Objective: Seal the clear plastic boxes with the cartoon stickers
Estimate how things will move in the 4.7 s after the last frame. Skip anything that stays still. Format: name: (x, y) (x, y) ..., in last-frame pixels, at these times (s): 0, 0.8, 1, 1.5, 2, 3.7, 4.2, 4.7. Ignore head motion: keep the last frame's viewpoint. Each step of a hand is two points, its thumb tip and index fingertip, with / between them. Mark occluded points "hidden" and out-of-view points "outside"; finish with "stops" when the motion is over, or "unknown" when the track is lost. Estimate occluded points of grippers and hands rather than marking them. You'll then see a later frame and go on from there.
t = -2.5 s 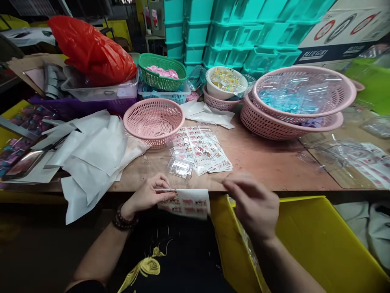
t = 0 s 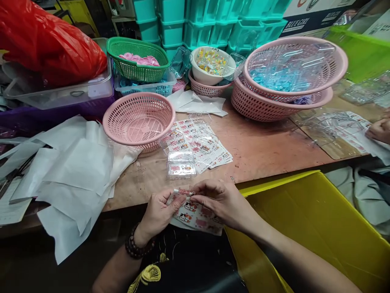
cartoon sticker sheet with white backing: (196, 214) (190, 196) (189, 195) (189, 195) (190, 195) (180, 202) (304, 276) (217, 227)
clear plastic box: (182, 164) (181, 164) (181, 163) (181, 164) (182, 164) (179, 155) (232, 198) (275, 234)
left hand: (185, 197)/(187, 197) (181, 186)/(175, 191) (181, 187)/(177, 191) (183, 188)/(178, 192) (183, 186)/(179, 190) (159, 163)/(175, 152) (301, 239)/(305, 235) (200, 191)/(208, 188)
right hand: (191, 194)/(190, 195) (175, 152)/(189, 152) (173, 155)/(186, 153) (173, 154)/(185, 154) (177, 154)/(186, 154) (185, 158)/(186, 144) unknown

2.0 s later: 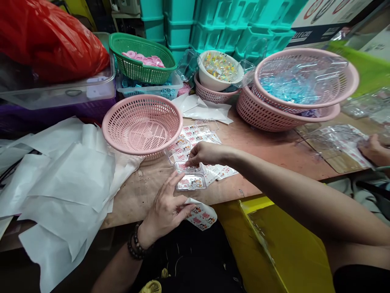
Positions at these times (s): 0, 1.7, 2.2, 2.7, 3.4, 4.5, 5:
cartoon sticker sheet with white backing: (200, 214) (192, 226) outside (231, 253) (184, 227) (207, 204) (208, 206)
clear plastic box: (191, 177) (189, 168) (241, 214) (281, 250) hidden hidden hidden
clear plastic box: hidden hidden hidden hidden hidden (355, 136) (338, 132)
left hand: (192, 204)/(187, 206) (168, 181)/(185, 166) (324, 269)/(323, 260) (212, 211)/(219, 206) (161, 208)/(165, 201) (199, 196)/(189, 187) unknown
right hand: (184, 166)/(194, 166) (195, 171)/(196, 156) unknown

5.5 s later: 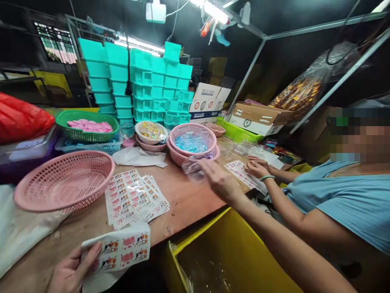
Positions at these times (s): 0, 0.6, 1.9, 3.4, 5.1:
cartoon sticker sheet with white backing: (119, 252) (82, 279) outside (106, 262) (114, 265)
clear plastic box: (194, 169) (109, 206) (107, 207) (107, 207) (105, 206)
left hand: (103, 249)/(103, 245) (48, 277)/(57, 272) (87, 280)/(94, 281) (89, 261)/(95, 263) (101, 260)/(103, 267)
right hand: (209, 174)/(196, 163) (108, 219)/(100, 198) (121, 252)/(115, 257) (105, 211)/(116, 211) (101, 204)/(114, 194)

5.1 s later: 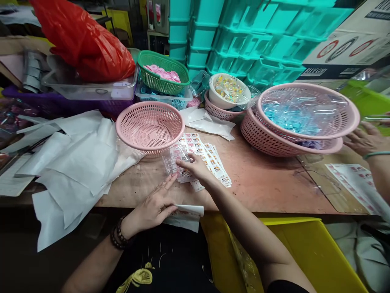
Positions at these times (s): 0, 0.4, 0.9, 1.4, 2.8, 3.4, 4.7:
cartoon sticker sheet with white backing: (185, 215) (176, 228) (154, 226) (179, 223) (183, 201) (185, 202) (182, 206)
clear plastic box: (177, 163) (188, 152) (178, 170) (178, 170) (176, 171) (177, 172) (180, 169)
left hand: (175, 206)/(175, 211) (163, 218)/(165, 221) (148, 216)/(147, 222) (178, 204)/(179, 201) (171, 199)/(172, 198) (174, 197)/(175, 197) (182, 195)/(181, 194)
right hand: (174, 160)/(181, 154) (188, 161)/(193, 143) (164, 178)/(165, 163) (181, 205)/(184, 204) (176, 162)/(184, 164) (178, 162)/(185, 165) (187, 201)/(192, 201)

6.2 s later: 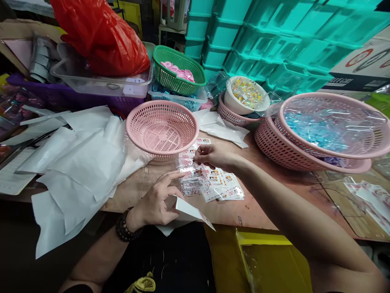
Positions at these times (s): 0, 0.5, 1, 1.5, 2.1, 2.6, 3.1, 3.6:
cartoon sticker sheet with white backing: (188, 213) (185, 210) (187, 213) (187, 216) (185, 216) (179, 220) (197, 242) (235, 255)
clear plastic box: (191, 175) (189, 174) (191, 174) (192, 175) (194, 171) (185, 179) (318, 292) outside
left hand: (174, 208)/(184, 203) (174, 202)/(183, 199) (181, 203)/(188, 201) (180, 206)/(186, 205) (183, 201)/(188, 202) (178, 209)/(180, 206) (189, 244)/(193, 231) (226, 253)/(221, 239)
right hand: (189, 160)/(198, 159) (189, 157)/(196, 158) (188, 159)/(196, 158) (191, 160)/(196, 160) (196, 157)/(198, 148) (184, 162)/(187, 164) (322, 273)/(307, 273) outside

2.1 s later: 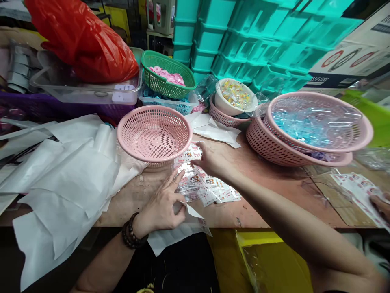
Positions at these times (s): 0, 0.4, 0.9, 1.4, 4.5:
cartoon sticker sheet with white backing: (183, 225) (178, 230) (197, 253) (236, 262) hidden
clear plastic box: (190, 177) (181, 186) (318, 290) outside hidden
left hand: (181, 209)/(186, 210) (175, 218)/(178, 214) (189, 257)/(192, 242) (227, 262)/(221, 246) (241, 254)/(224, 197)
right hand: (190, 162)/(192, 153) (179, 168)/(182, 169) (320, 269)/(306, 269) (296, 292)/outside (221, 210)/(241, 175)

